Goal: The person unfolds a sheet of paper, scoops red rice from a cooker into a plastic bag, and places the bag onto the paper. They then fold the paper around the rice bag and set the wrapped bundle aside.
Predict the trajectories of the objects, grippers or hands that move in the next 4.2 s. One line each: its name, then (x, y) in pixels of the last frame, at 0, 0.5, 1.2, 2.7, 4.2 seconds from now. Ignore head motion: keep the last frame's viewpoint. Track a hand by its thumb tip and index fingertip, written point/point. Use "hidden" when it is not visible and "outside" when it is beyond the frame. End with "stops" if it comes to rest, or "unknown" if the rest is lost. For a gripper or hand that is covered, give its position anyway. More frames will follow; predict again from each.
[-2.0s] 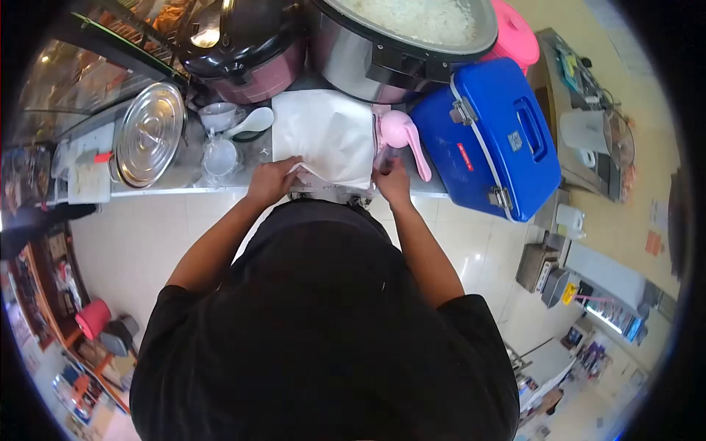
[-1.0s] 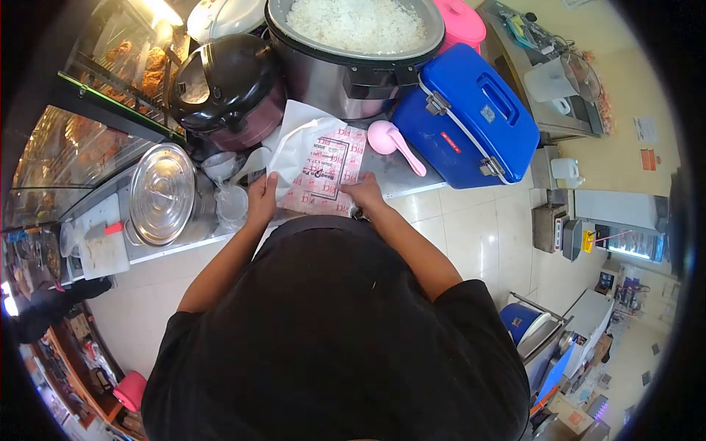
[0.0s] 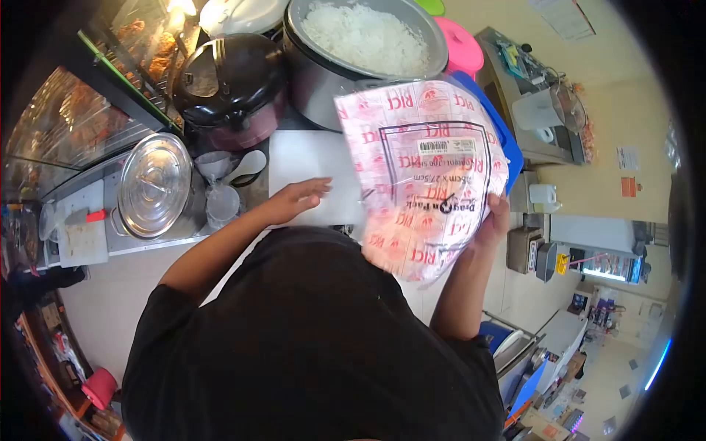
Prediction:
plastic pack of pink RICE wrappers: (425, 174) (343, 163) (302, 208) (373, 151) (317, 184)
left hand: (322, 204)/(329, 189) (273, 122)/(310, 128) (284, 186)/(296, 181) (260, 116)/(269, 135) (283, 185)/(285, 172)
right hand: (488, 195)/(478, 158) (405, 173)/(407, 150) (351, 244)/(352, 195) (472, 203)/(463, 179) (356, 222)/(353, 212)

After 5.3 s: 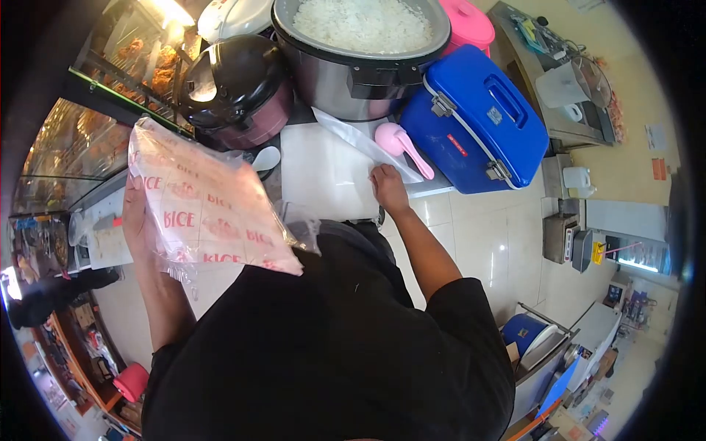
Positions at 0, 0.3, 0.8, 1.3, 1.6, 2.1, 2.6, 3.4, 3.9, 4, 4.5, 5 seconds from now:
plastic pack of pink RICE wrappers: (210, 204) (203, 203) (204, 201) (196, 206) (199, 206) (199, 206) (201, 206) (201, 208) (203, 205) (203, 205) (202, 209) (252, 196)
white paper sheet: (370, 146) (370, 146) (364, 147) (368, 148) (366, 149) (367, 147) (367, 148) (365, 148) (344, 154) (332, 160) (325, 168) (350, 161)
left hand: (137, 182)/(146, 156) (134, 185)/(144, 160) (138, 183)/(148, 166) (133, 188)/(144, 166) (135, 193)/(143, 172) (136, 192)/(145, 171) (138, 194)/(147, 174) (138, 198)/(148, 177) (140, 193)/(151, 175) (141, 192)/(151, 173) (140, 198)/(151, 178) (194, 159)/(205, 140)
right hand: (373, 179)/(374, 175) (373, 177)/(372, 172) (345, 177)/(347, 172) (310, 202)/(314, 193) (341, 178)/(347, 170) (344, 175)/(350, 169) (346, 174)/(352, 171) (343, 174)/(348, 169) (317, 187)/(320, 182) (309, 192)/(312, 187) (325, 182)/(328, 160) (370, 157)/(374, 150)

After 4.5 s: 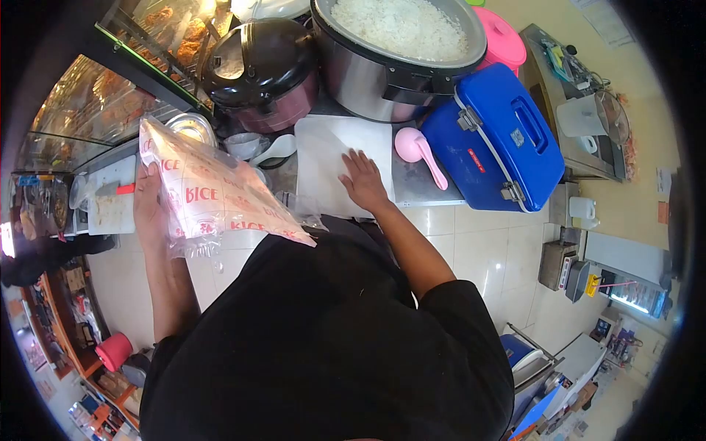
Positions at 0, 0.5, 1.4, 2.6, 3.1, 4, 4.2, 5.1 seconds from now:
plastic pack of pink RICE wrappers: (215, 189) (273, 183) (358, 204) (337, 203) (344, 203) (364, 200) (372, 198) (362, 242)
left hand: (151, 169)/(166, 149) (217, 135)/(231, 117) (330, 151)/(344, 141) (308, 158)/(323, 147) (316, 157)/(331, 146) (345, 153)/(355, 144) (354, 152)/(361, 146) (332, 254)/(347, 216)
right hand: (339, 177)/(346, 156) (392, 160)/(396, 153) (562, 273)/(582, 282) (535, 253)/(540, 244) (525, 255)/(541, 256) (519, 234)/(536, 221) (536, 245)/(554, 228) (397, 281)/(388, 257)

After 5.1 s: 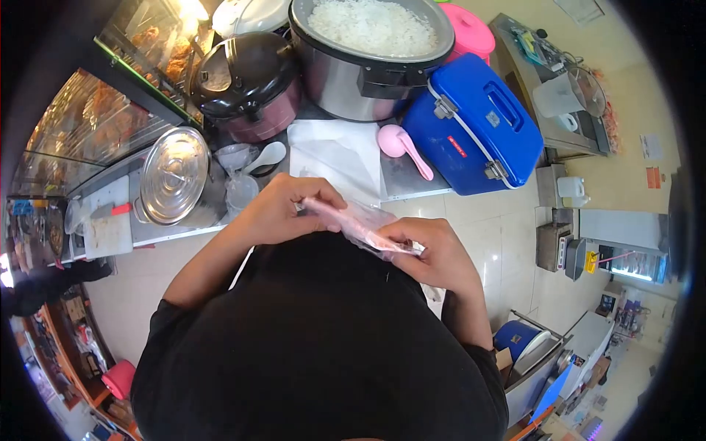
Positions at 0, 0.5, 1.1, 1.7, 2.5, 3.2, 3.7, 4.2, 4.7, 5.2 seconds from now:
plastic pack of pink RICE wrappers: (355, 224) (350, 220) (339, 215) (339, 216) (350, 232) (383, 166) (330, 166) (325, 118) stops
single pink RICE wrapper sheet: hidden hidden hidden hidden hidden (563, 180) (483, 147) (356, 159) (338, 167) (327, 162)
left hand: (328, 238)/(338, 202) (338, 239)/(338, 212) (337, 255)/(324, 227) (336, 256)/(327, 226) (335, 235)/(329, 213) (350, 165)/(351, 155) (295, 187)/(303, 182) (283, 183)/(282, 164) (318, 196)/(314, 170) (281, 199)/(280, 187)
right hand: (393, 257)/(382, 234) (393, 242)/(389, 236) (371, 260)/(366, 254) (372, 257)/(371, 253) (411, 264)/(420, 256) (671, 231)/(663, 227) (608, 178)/(597, 178) (339, 216)/(339, 210) (333, 208)/(330, 198) (398, 186)/(399, 164)

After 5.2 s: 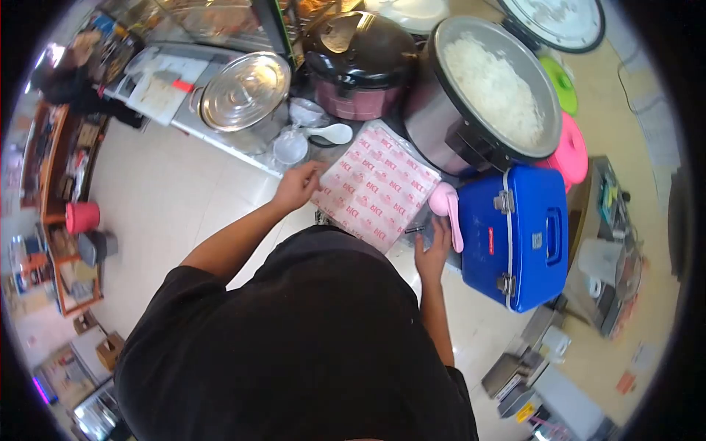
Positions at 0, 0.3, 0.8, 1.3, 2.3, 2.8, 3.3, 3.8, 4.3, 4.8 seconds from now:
white rice paddle: (332, 133) (332, 133) (330, 114) (327, 84) (325, 30) (315, 4) outside (309, 17) (309, 13) outside
black and maroon rice cooker: (360, 64) (360, 64) (360, 64) (360, 64) (340, 57) (328, 54) (316, 53) (312, 55) (315, 51) (323, 49)
steel pot with lid: (245, 94) (245, 94) (245, 94) (245, 94) (245, 94) (245, 94) (245, 94) (213, 75) (217, 81) (200, 76)
cup lined with a clear plastic bag: (290, 148) (290, 148) (290, 148) (290, 148) (290, 148) (266, 137) (227, 126) stops
left hand: (318, 176)/(325, 166) (251, 209)/(249, 211) (208, 217)/(208, 201) (233, 149)/(235, 155) (271, 156)/(270, 158) (263, 136)/(267, 136) (232, 133)/(232, 143) (240, 96)/(232, 65) (222, 110)/(218, 94) (196, 101)/(205, 78)
right hand: (421, 237)/(435, 219) (377, 217)/(380, 199) (325, 143)/(322, 131) (346, 87)/(325, 66) (332, 48)/(343, 31) (335, 17)/outside (333, 0)/outside (326, 22)/outside (323, 17)/outside (335, 5)/outside

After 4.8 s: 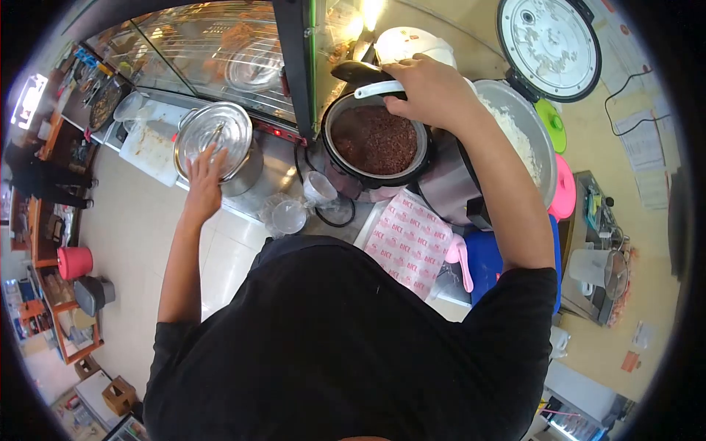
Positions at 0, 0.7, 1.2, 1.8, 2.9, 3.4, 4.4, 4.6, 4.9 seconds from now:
white rice paddle: (378, 89) (367, 121) (392, 44) (405, 18) (295, 227) (264, 208) (383, 145) (384, 151) (401, 140)
black and maroon rice cooker: (374, 142) (370, 151) (366, 165) (373, 163) (365, 164) stops
cup lined with a clear plastic bag: (287, 216) (287, 216) (287, 216) (287, 216) (270, 222) (263, 255) (260, 248) (276, 237) (288, 216)
left hand: (220, 178)/(230, 153) (352, 211)/(363, 198) (363, 235)/(364, 230) (356, 231)/(366, 222) (249, 226)/(258, 210) (248, 255)/(252, 238) (247, 237)/(247, 223) (248, 218)/(278, 212) (250, 189)/(288, 198)
right hand: (393, 98)/(391, 71) (389, 130)/(384, 100) (414, 57)/(382, 36) (428, 22)/outside (276, 213)/(258, 196) (240, 244)/(247, 234) (386, 157)/(379, 145) (398, 173)/(394, 163) (417, 152)/(403, 133)

